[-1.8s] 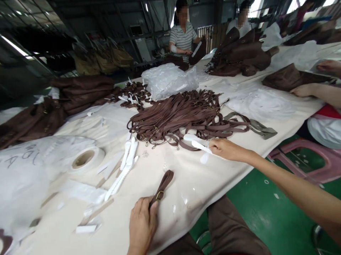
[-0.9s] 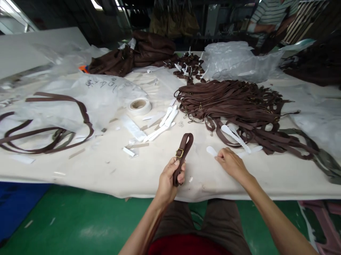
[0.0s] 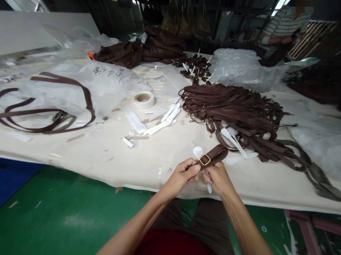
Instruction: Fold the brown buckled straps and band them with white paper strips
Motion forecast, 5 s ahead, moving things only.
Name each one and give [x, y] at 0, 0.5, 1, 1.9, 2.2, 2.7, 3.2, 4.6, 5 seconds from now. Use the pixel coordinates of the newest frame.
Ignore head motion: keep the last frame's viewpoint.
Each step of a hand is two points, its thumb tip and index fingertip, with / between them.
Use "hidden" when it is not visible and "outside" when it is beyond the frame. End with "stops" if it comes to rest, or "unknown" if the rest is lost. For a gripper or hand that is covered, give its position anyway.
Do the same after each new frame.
brown buckled strap: [207, 159] [205, 160] [202, 162] [201, 163] [201, 161] [198, 165] [197, 168] [187, 82] hidden
white paper strip: [202, 169] [206, 178] [206, 175] [196, 167] [195, 162] [197, 169] [196, 163] [194, 76] hidden
left hand: [203, 167]/[198, 174] [200, 164]/[196, 167] [194, 167]/[196, 166] [192, 168]/[193, 164] [192, 167]/[191, 163] [190, 168]/[192, 164] [193, 170]/[194, 164] [185, 75]/[186, 77] [202, 140]/[202, 137]
right hand: [200, 162]/[203, 170] [200, 167]/[202, 178] [201, 175]/[200, 179] [199, 166]/[197, 173] [199, 165]/[197, 167] [203, 159]/[199, 159] [195, 150]/[194, 152] [233, 174]/[227, 177] [245, 178]/[239, 180]

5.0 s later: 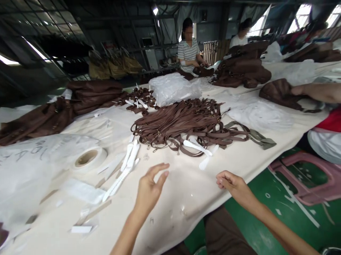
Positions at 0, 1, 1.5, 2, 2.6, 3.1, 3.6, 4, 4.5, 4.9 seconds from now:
brown buckled strap: hidden hidden hidden hidden [127, 43] hidden [39, 113] [23, 148] outside [27, 219]
white paper strip: [197, 147] [205, 156] [204, 159] stops
brown buckled strap: hidden hidden hidden hidden hidden hidden hidden [114, 168] [130, 159] [139, 153]
left hand: [165, 170]/[166, 167] [171, 195]/[174, 192] unknown
right hand: [219, 178]/[218, 182] [220, 161]/[215, 161] [212, 123]/[211, 122] [214, 110]/[211, 110] [132, 24]/[126, 33] unknown

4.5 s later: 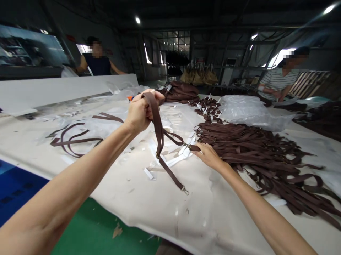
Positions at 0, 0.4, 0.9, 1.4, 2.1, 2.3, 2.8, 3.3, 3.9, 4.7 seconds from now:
brown buckled strap: [158, 131] [161, 148] [188, 173] [195, 178] [202, 178] [204, 180] [214, 182] [217, 182] [219, 182] [220, 184]
brown buckled strap: [196, 148] [206, 148] [215, 144] [220, 156] [226, 158] [228, 157] [232, 158] [231, 161] stops
left hand: [159, 92]/[161, 98] [173, 119]/[173, 125] [205, 156]/[207, 149] [204, 159]/[204, 159] [206, 163]/[205, 160] [212, 160]/[213, 159] [217, 162]/[213, 161] [218, 161]/[215, 161] [216, 163]/[216, 162] [217, 167]/[220, 163]
right hand: [196, 151]/[193, 151] [210, 150]/[202, 148] [216, 148]/[209, 144] [212, 160]/[208, 153] [218, 160]/[217, 163] [220, 158]/[219, 162] [223, 157]/[220, 161] [223, 160]/[218, 162] [223, 163]/[219, 162] [225, 164]/[221, 167]

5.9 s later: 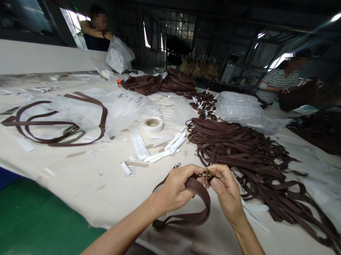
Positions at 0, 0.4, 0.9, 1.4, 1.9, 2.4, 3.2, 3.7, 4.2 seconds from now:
brown buckled strap: [202, 200] [204, 200] [203, 206] [203, 207] [193, 194] [191, 189] [204, 85] [210, 91] [197, 111]
brown buckled strap: [215, 171] [214, 169] [214, 169] [217, 171] [219, 175] [247, 126] hidden hidden hidden
left hand: [200, 183]/[205, 178] [199, 186]/[202, 175] [201, 187]/[205, 183] [204, 186]/[204, 186] [186, 170]/[186, 169] [190, 166]/[190, 152] [181, 104]/[182, 102] [175, 139]/[177, 131] [177, 155]/[188, 155]
right hand: [212, 179]/[208, 172] [210, 177]/[206, 176] [209, 186]/[204, 179] [210, 187]/[206, 185] [207, 189]/[204, 192] [278, 104]/[272, 112] [239, 43]/[223, 72] outside [214, 18]/[206, 6]

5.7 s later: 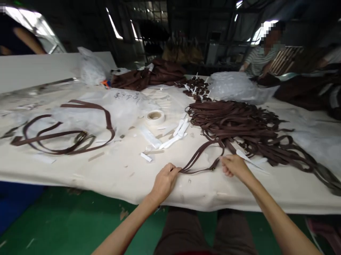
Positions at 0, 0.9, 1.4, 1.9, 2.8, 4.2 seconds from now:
brown buckled strap: hidden [195, 165] [196, 174] [194, 168] [195, 165] [210, 161]
white paper strip: [248, 159] [248, 159] [248, 159] [248, 159] [244, 155] [210, 174]
right hand: [218, 156]/[222, 164] [205, 169]/[200, 164] [204, 175]/[199, 170] [193, 175]/[195, 166] [247, 156]/[246, 156] [208, 174]/[209, 180]

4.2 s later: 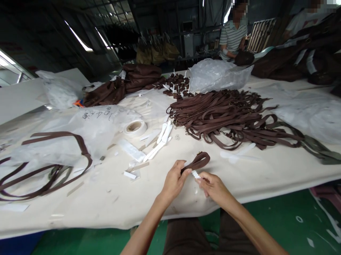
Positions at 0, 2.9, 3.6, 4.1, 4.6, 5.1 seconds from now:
brown buckled strap: [196, 164] [201, 172] [183, 65] hidden hidden hidden
white paper strip: [198, 178] [192, 163] [190, 65] hidden hidden hidden
brown buckled strap: hidden hidden [223, 143] [223, 143] [220, 140] [216, 155]
right hand: [196, 178]/[198, 184] [191, 158]/[196, 163] [230, 50]/[226, 57] [235, 128]/[231, 130] [220, 126]/[219, 127] [222, 158]/[227, 161]

